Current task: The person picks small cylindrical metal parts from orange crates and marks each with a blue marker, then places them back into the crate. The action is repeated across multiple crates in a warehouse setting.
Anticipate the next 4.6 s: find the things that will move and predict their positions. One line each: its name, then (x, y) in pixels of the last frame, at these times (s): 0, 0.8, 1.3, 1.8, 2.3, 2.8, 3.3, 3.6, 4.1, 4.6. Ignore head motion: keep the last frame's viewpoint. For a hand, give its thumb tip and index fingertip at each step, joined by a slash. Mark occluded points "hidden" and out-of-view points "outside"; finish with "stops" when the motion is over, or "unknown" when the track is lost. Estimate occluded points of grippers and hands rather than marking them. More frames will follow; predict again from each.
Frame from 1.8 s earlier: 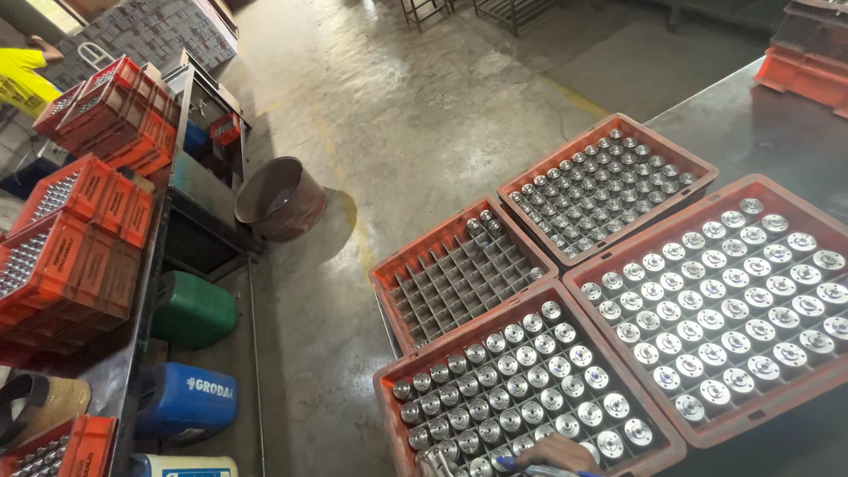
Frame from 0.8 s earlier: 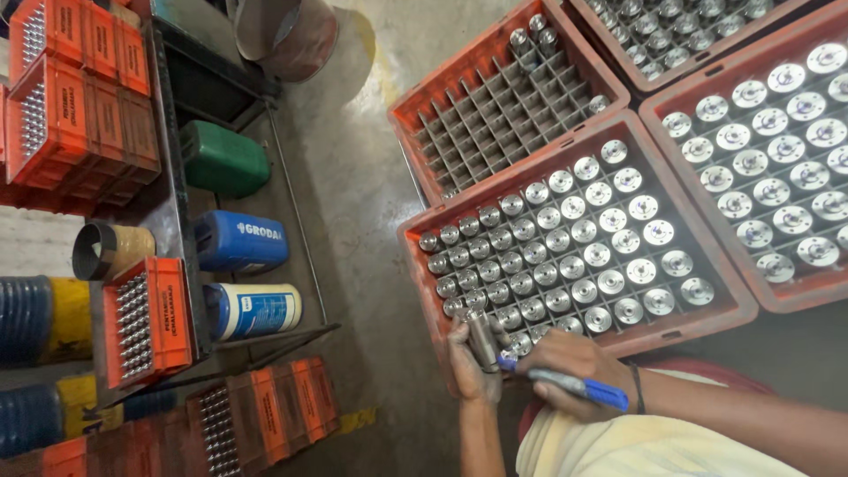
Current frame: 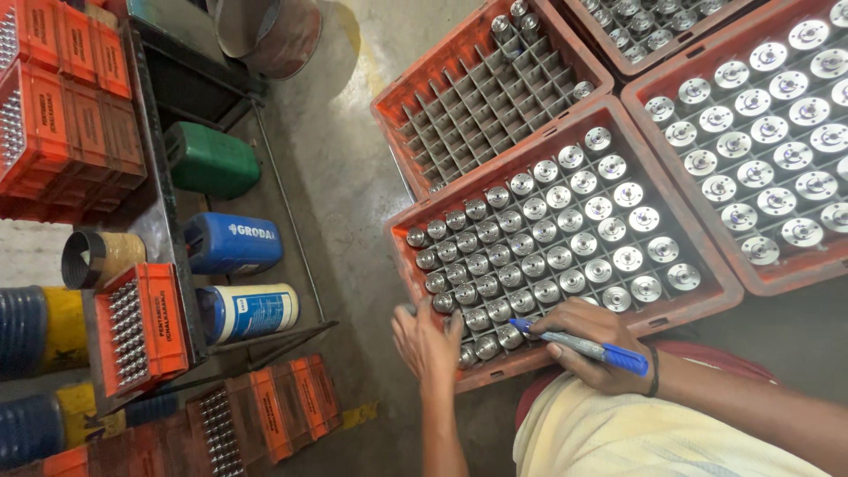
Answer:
blue marker: (583, 346) (571, 364) (567, 348) (581, 336) (571, 360) (570, 343) (589, 330) (567, 340) (573, 355) (595, 329)
cylindrical metal part: hidden (482, 321) (442, 308) (455, 330) stops
cylindrical metal part: hidden hidden hidden (447, 301) (493, 305) (461, 303) hidden hidden hidden hidden
cylindrical metal part: hidden hidden hidden hidden hidden hidden (468, 293) (497, 296) (496, 304) hidden
left hand: (459, 316)/(434, 303) (463, 303)/(474, 291) (455, 308)/(434, 294) (456, 302)/(435, 287) (467, 291)/(482, 281) (469, 297)/(456, 285) (480, 297)/(464, 282) (473, 282)/(484, 268) (483, 286)/(489, 271) (513, 288)/(489, 277)
right hand: (555, 346)/(539, 330) (537, 364)/(521, 348) (539, 351)/(525, 335) (552, 336)/(537, 319) (543, 353)/(529, 339) (544, 345)/(531, 329) (559, 327)/(546, 308) (541, 341)/(527, 323) (545, 354)/(533, 336) (566, 324)/(555, 306)

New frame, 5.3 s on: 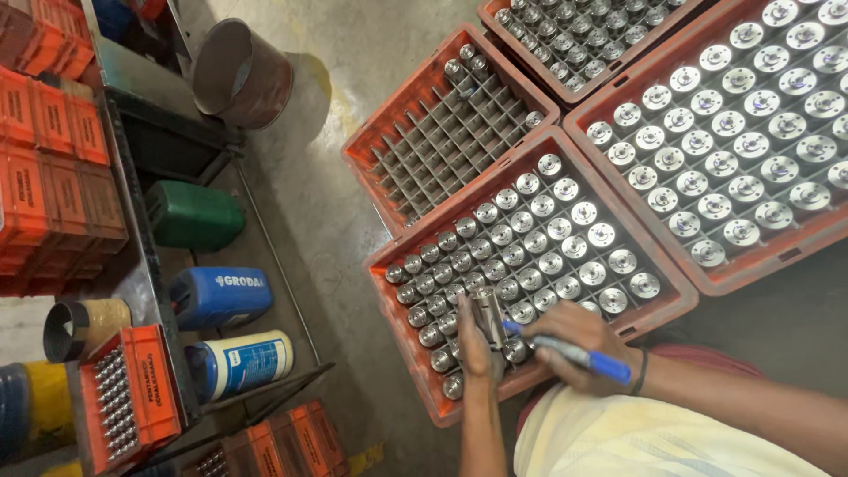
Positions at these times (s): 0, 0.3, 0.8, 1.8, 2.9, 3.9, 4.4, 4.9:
blue marker: (570, 351) (567, 358) (594, 332) (592, 342) (617, 334) (628, 324) (635, 317) (617, 344)
cylindrical metal part: hidden hidden hidden hidden (497, 276) (519, 280) hidden hidden
cylindrical metal part: hidden hidden hidden hidden hidden hidden (520, 268) (536, 282)
left hand: (459, 301)/(487, 293) (478, 301)/(483, 286) (508, 300)/(483, 290) (502, 284)/(503, 270) (478, 266)/(493, 255) (531, 289)/(509, 264) (532, 276)/(514, 260) (516, 258)/(539, 257)
right hand: (540, 352)/(528, 336) (543, 362)/(529, 346) (565, 327)/(553, 309) (563, 346)/(552, 333) (589, 329)/(578, 313) (598, 317)/(587, 300) (604, 311)/(596, 294) (589, 334)/(580, 317)

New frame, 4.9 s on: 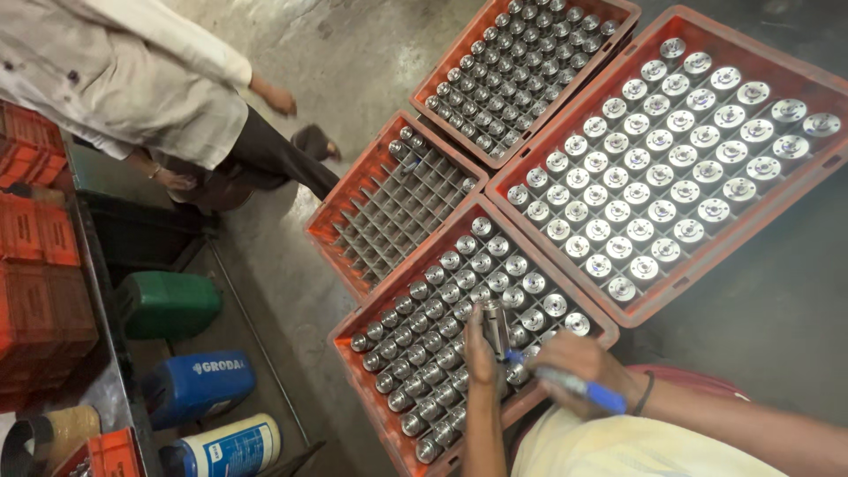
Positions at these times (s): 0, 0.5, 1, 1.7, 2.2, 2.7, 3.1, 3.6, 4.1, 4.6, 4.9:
blue marker: (570, 382) (578, 364) (580, 356) (558, 374) (569, 342) (563, 326) (542, 356) (547, 344) (550, 328) (536, 344) (542, 331)
cylindrical metal part: hidden hidden (472, 300) (489, 323) (481, 311) hidden hidden hidden hidden hidden hidden
cylindrical metal part: hidden hidden hidden hidden hidden (456, 294) (484, 305) (471, 305) hidden hidden hidden
left hand: (475, 310)/(496, 305) (501, 319)/(486, 306) (485, 306)/(460, 298) (486, 311)/(483, 302) (492, 314)/(474, 301) (467, 292)/(450, 282) (464, 290)/(484, 279) (468, 286)/(469, 286) (471, 272)/(446, 268) (436, 283)/(456, 275) (452, 291)/(466, 284)
right hand: (544, 375)/(533, 360) (551, 365)/(541, 349) (551, 355)/(541, 338) (537, 370)/(525, 355) (542, 340)/(532, 323) (533, 326)/(525, 310) (520, 347)/(511, 333) (524, 343)/(513, 329) (527, 330)/(516, 316) (514, 341)/(503, 326) (518, 333)/(507, 318)

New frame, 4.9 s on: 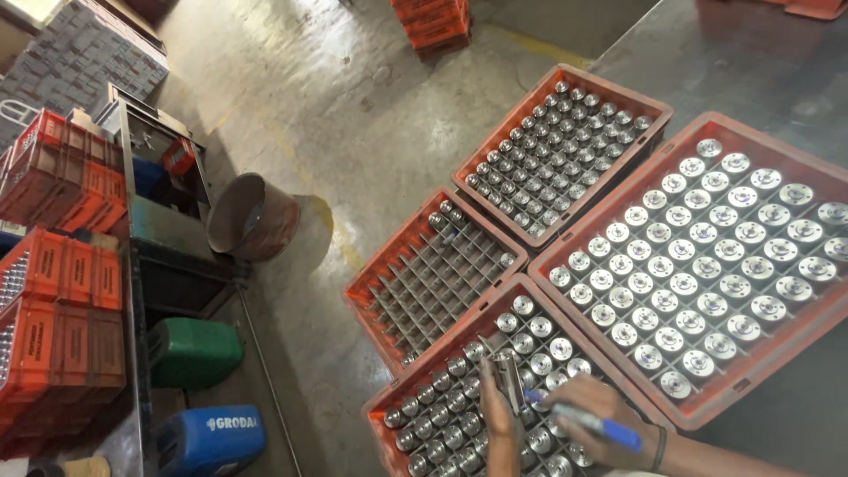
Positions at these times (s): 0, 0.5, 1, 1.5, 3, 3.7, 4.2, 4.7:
blue marker: (586, 420) (587, 413) (597, 409) (571, 421) (564, 433) (571, 430) (574, 419) (565, 459)
cylindrical metal part: (509, 380) (484, 353) hidden hidden hidden hidden hidden hidden
cylindrical metal part: hidden hidden (473, 356) (501, 389) hidden hidden hidden hidden
cylindrical metal part: hidden hidden hidden hidden (490, 392) (472, 387) hidden hidden
cylindrical metal part: hidden hidden hidden hidden hidden hidden (465, 391) (498, 403)
left hand: (485, 365)/(499, 358) (496, 346)/(486, 342) (490, 359)/(465, 353) (475, 370)/(493, 365) (461, 371)/(481, 364) (472, 374)/(472, 367) (476, 392)/(455, 383) (472, 386)/(488, 378)
right hand: (559, 420)/(548, 402) (561, 414)/(552, 398) (568, 407)/(559, 392) (548, 427)/(533, 412) (540, 431)/(528, 415) (544, 432)/(533, 418) (550, 422)/(537, 405) (543, 448)/(530, 434)

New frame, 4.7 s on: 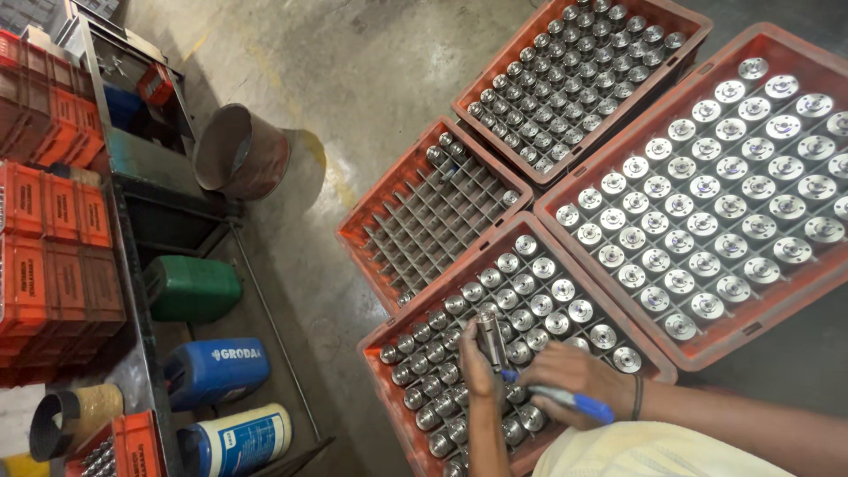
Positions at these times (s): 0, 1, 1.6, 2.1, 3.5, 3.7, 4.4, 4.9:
blue marker: (559, 395) (575, 356) (569, 375) (572, 358) (575, 384) (583, 366) (587, 361) (570, 409)
cylindrical metal part: hidden (476, 314) (493, 329) (473, 315) hidden hidden hidden hidden
cylindrical metal part: hidden hidden hidden hidden hidden hidden (470, 351) (492, 353)
left hand: (468, 325)/(485, 317) (488, 314)/(465, 311) (471, 314)/(487, 307) (482, 314)/(472, 306) (498, 325)/(496, 321) (513, 357)/(479, 333) (488, 351)/(465, 340) (468, 338)/(485, 327)
right hand: (538, 385)/(525, 372) (548, 357)/(538, 341) (542, 374)/(531, 359) (546, 362)/(534, 347) (547, 382)/(534, 366) (553, 366)/(544, 349) (558, 362)/(546, 345) (543, 400)/(527, 387)

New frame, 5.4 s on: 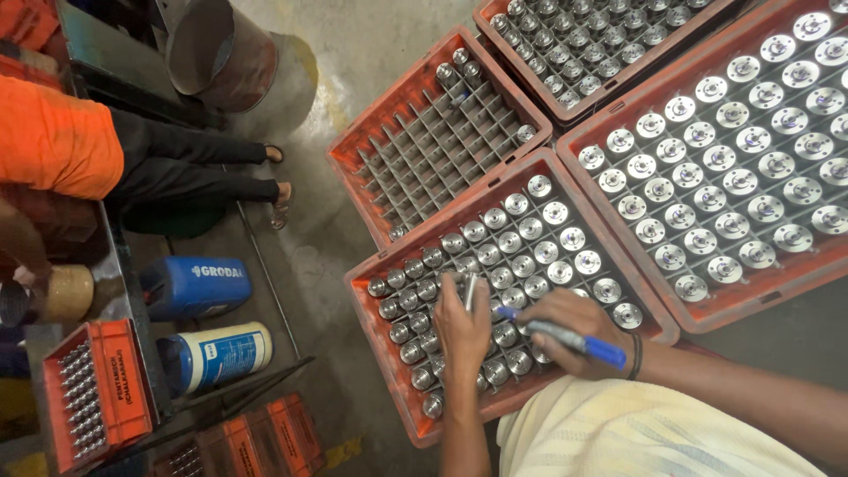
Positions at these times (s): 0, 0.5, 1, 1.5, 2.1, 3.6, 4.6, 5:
blue marker: (564, 337) (573, 326) (552, 346) (555, 333) (560, 318) (544, 330) stops
cylindrical metal part: hidden (440, 307) (473, 305) (452, 302) hidden hidden hidden hidden
cylindrical metal part: hidden hidden hidden hidden (359, 296) (438, 285) hidden hidden
cylindrical metal part: hidden hidden hidden hidden hidden hidden (471, 303) (433, 279)
left hand: (483, 288)/(469, 280) (457, 310)/(438, 293) (451, 291)/(468, 277) (462, 298)/(448, 286) (395, 275)/(388, 279) (449, 286)/(430, 274) (450, 283)/(466, 273) (444, 272)/(437, 267)
right hand: (537, 339)/(525, 323) (541, 328)/(529, 311) (523, 350)/(511, 334) (526, 337)/(514, 322) (531, 322)/(520, 306) (520, 333)/(509, 317) (519, 345)/(506, 333) (517, 337)/(505, 321)

